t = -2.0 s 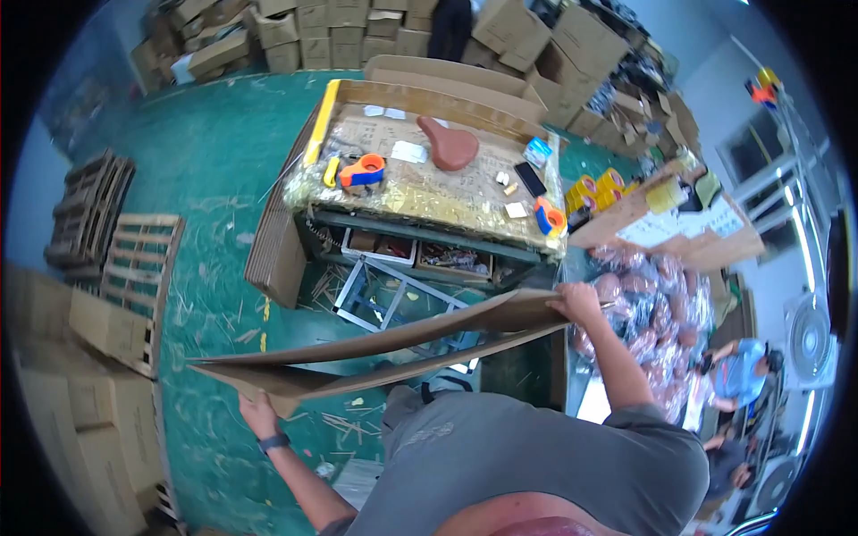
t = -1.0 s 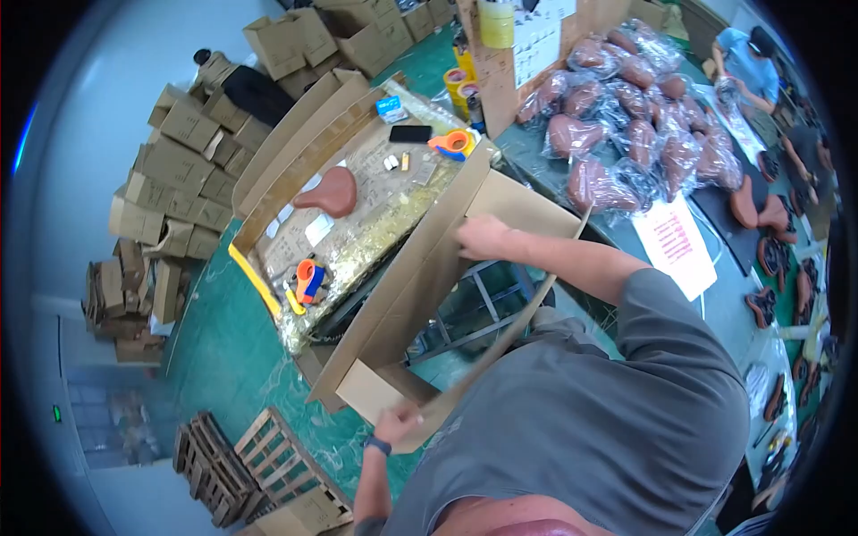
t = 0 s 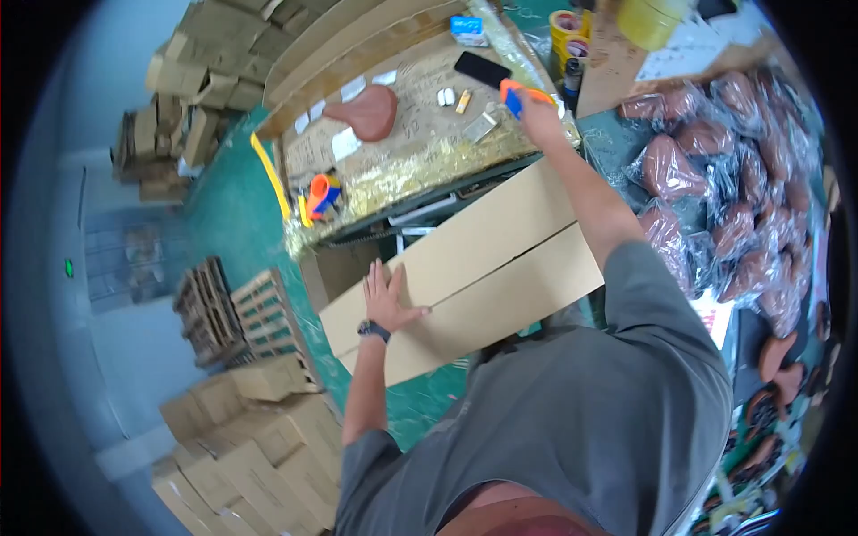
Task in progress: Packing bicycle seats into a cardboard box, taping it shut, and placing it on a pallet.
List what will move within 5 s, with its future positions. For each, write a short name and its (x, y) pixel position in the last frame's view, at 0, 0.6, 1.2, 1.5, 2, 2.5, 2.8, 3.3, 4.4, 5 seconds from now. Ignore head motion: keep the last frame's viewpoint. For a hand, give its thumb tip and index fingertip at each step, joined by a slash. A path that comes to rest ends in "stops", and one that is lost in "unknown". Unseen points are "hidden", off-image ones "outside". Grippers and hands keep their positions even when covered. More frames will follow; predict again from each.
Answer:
long brown cardboard carton: (463, 275) (423, 322) (440, 303) (457, 296) (396, 376) (448, 296) (448, 278) (490, 269) (468, 267) (442, 295)
orange and blue tape dispenser: (526, 98) (412, 230) (471, 369) (511, 370) (419, 413) (356, 354) (370, 325) (541, 221) (545, 109) (537, 105)
left hand: (430, 309)/(402, 262) (449, 305)/(419, 259) (444, 293)/(412, 249) (441, 295)/(408, 268) (413, 399)/(419, 377) (362, 352)/(365, 352) (346, 320)/(360, 334) (432, 262)/(396, 281) (424, 287)/(393, 290) (341, 341)/(352, 352)
right hand: (532, 110)/(529, 95) (414, 206)/(425, 203) (491, 367)/(502, 352) (519, 355)/(524, 338) (468, 402)/(436, 393) (376, 350)/(368, 341) (395, 326)/(387, 315) (561, 225)/(541, 219) (559, 129)/(548, 105) (568, 178)/(591, 190)

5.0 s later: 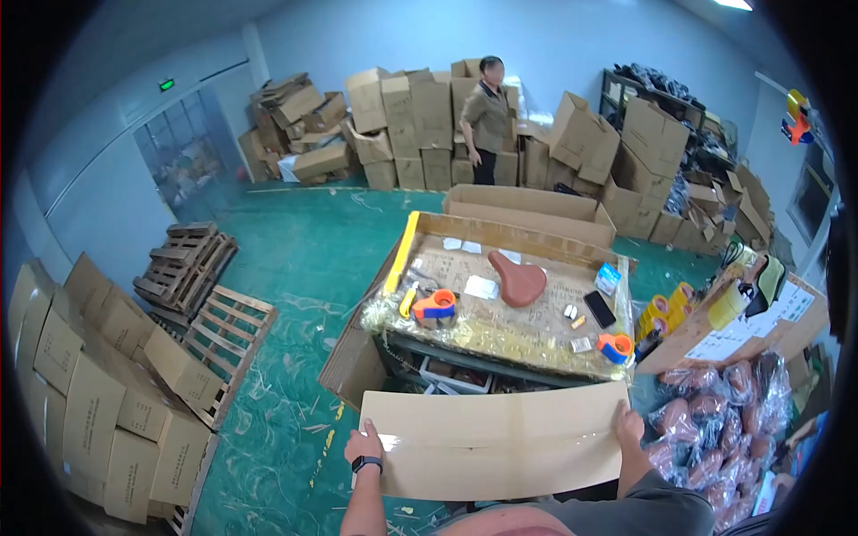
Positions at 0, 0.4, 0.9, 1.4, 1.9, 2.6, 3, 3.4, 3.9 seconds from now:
long brown cardboard carton: (493, 442) (497, 440) (510, 428) (506, 436) (505, 437) (505, 458) (512, 445) (490, 349) (490, 425)
left hand: (369, 422)/(361, 438) (375, 418)/(365, 436) (375, 413)/(363, 430) (375, 420)/(364, 436) (380, 414)/(371, 431) (372, 444)/(361, 456) (345, 427)/(324, 436) (204, 418)/(233, 398) (338, 418)/(355, 423)
right hand: (625, 400)/(629, 416) (629, 399)/(629, 415) (626, 390)/(627, 405) (628, 391)/(629, 408) (630, 386)/(634, 402) (637, 419)/(638, 433) (679, 415)/(676, 419) (726, 455)/(715, 438) (629, 498)/(611, 491)

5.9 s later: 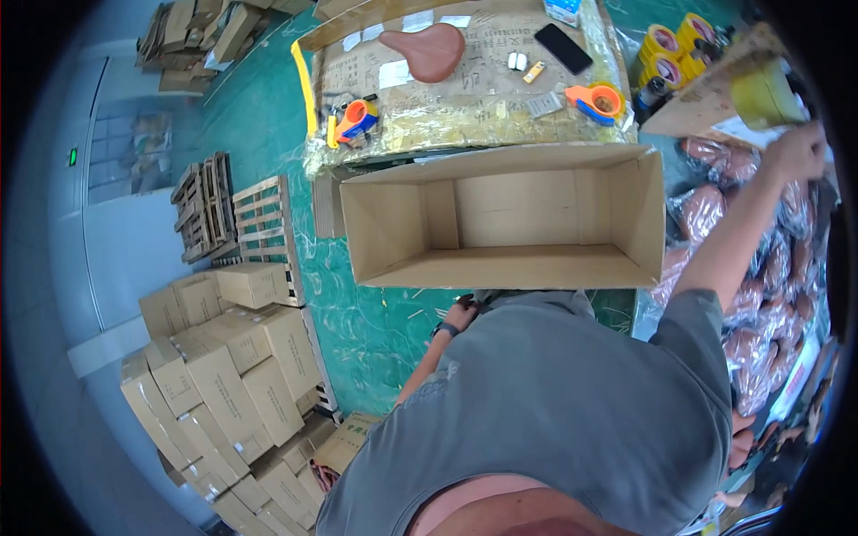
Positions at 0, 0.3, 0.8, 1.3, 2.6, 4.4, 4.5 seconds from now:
yellow utility knife: (332, 129) (332, 129) (332, 129) (332, 129) hidden outside outside
left hand: (479, 302)/(472, 295) (477, 287)/(472, 275) (450, 303)/(450, 287) (371, 362)/(371, 358) (133, 265)/(133, 262) unknown

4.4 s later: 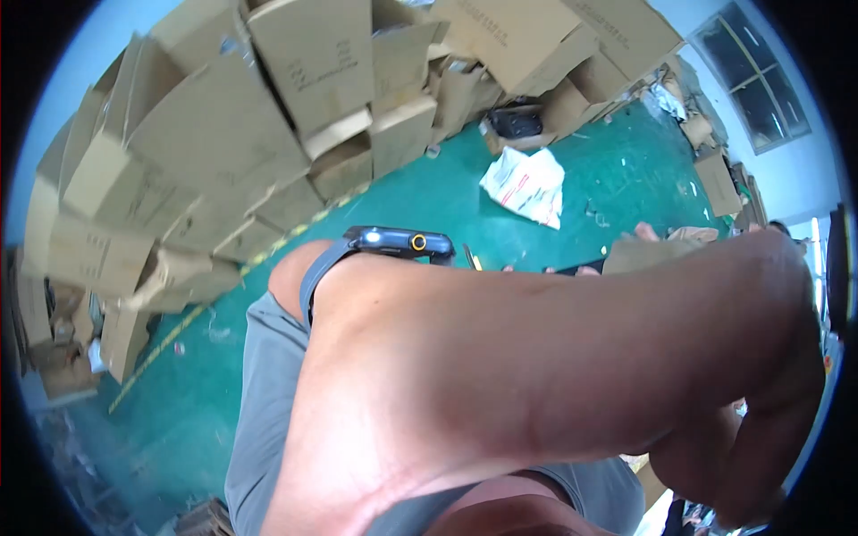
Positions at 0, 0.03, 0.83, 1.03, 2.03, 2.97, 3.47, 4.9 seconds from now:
yellow utility knife: (473, 259) (479, 248) (504, 48) (492, 12) outside (462, 1) (463, 5) outside
worn open carton holding dark bagged items: (399, 64) (399, 64) (399, 64) outside (338, 11) (336, 2) (350, 6) (349, 3)
left hand: (302, 362)/(562, 346) (330, 111)/(568, 165) outside outside (329, 19)/(323, 16) (332, 8)/(326, 6) (341, 5)/(336, 5) outside
right hand: (519, 266)/(518, 261) (546, 243)/(545, 239) (504, 52)/(503, 54) (491, 16)/(493, 18) (453, 3)/(451, 8) (463, 5)/(461, 9) (460, 8)/(460, 13) outside

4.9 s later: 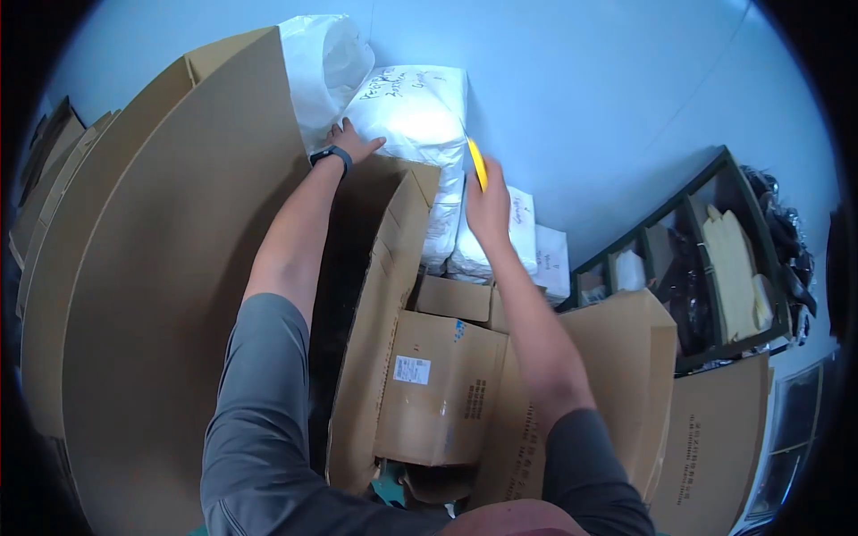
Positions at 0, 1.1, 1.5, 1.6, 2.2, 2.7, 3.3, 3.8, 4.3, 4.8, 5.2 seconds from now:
yellow utility knife: (477, 162) (506, 120) (505, 119) (505, 119) (504, 118) (511, 137) (426, 174) (567, 152) (514, 134) (410, 168) (534, 152)
worn open carton holding dark bagged items: (369, 315) (369, 315) (357, 311) (349, 319) (374, 287) stops
large white plastic sack with handwriting: (409, 114) (425, 143) (411, 153) (408, 154) (420, 149) (433, 147) (431, 148) (431, 148) (419, 142) (433, 143) (429, 148)
left hand: (375, 145)/(336, 123) (407, 126)/(381, 106) (394, 220)/(377, 219) (377, 246)/(364, 248) (411, 137)/(395, 112) (429, 122)/(427, 105) unknown
right hand: (468, 184)/(478, 168) (504, 110)/(508, 102) (502, 109)/(507, 105) (502, 112)/(507, 108) (502, 113)/(506, 110) (497, 145)/(506, 128) (454, 180)/(434, 162) (563, 162)/(564, 148) (507, 140)/(518, 137) (431, 177)/(419, 159) (542, 159)/(535, 143)

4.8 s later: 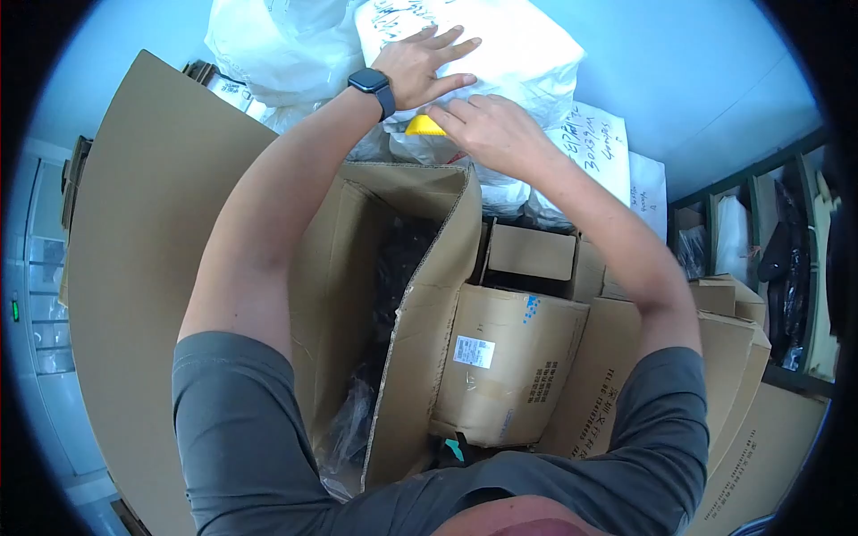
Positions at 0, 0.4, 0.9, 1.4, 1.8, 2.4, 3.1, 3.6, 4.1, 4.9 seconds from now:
yellow utility knife: (426, 126) (620, 81) (543, 90) (540, 85) (527, 23) (522, 38) (471, 124) (570, 90) (575, 15) (575, 35)
large white plastic sack with handwriting: (472, 70) (467, 77) (460, 79) (456, 67) (448, 68) (441, 62) (460, 72) (450, 56) (458, 54) (470, 51)
left hand: (466, 82)/(473, 41) (460, 76)/(470, 42) (451, 58)/(463, 41) (426, 27)/(428, 16) (428, 28)/(430, 19) (453, 76)/(456, 47) (427, 38)/(430, 23) (506, 35)/(508, 17) (479, 42)/(470, 33) (474, 37)/(466, 28)
right hand: (463, 134)/(438, 110) (633, 93)/(621, 67) (584, 95)/(563, 73) (516, 74)/(509, 80) (487, 25)/(506, 19) (491, 61)/(502, 50) (460, 133)/(464, 120) (585, 97)/(575, 76) (582, 15)/(580, 5) (574, 37)/(568, 29)

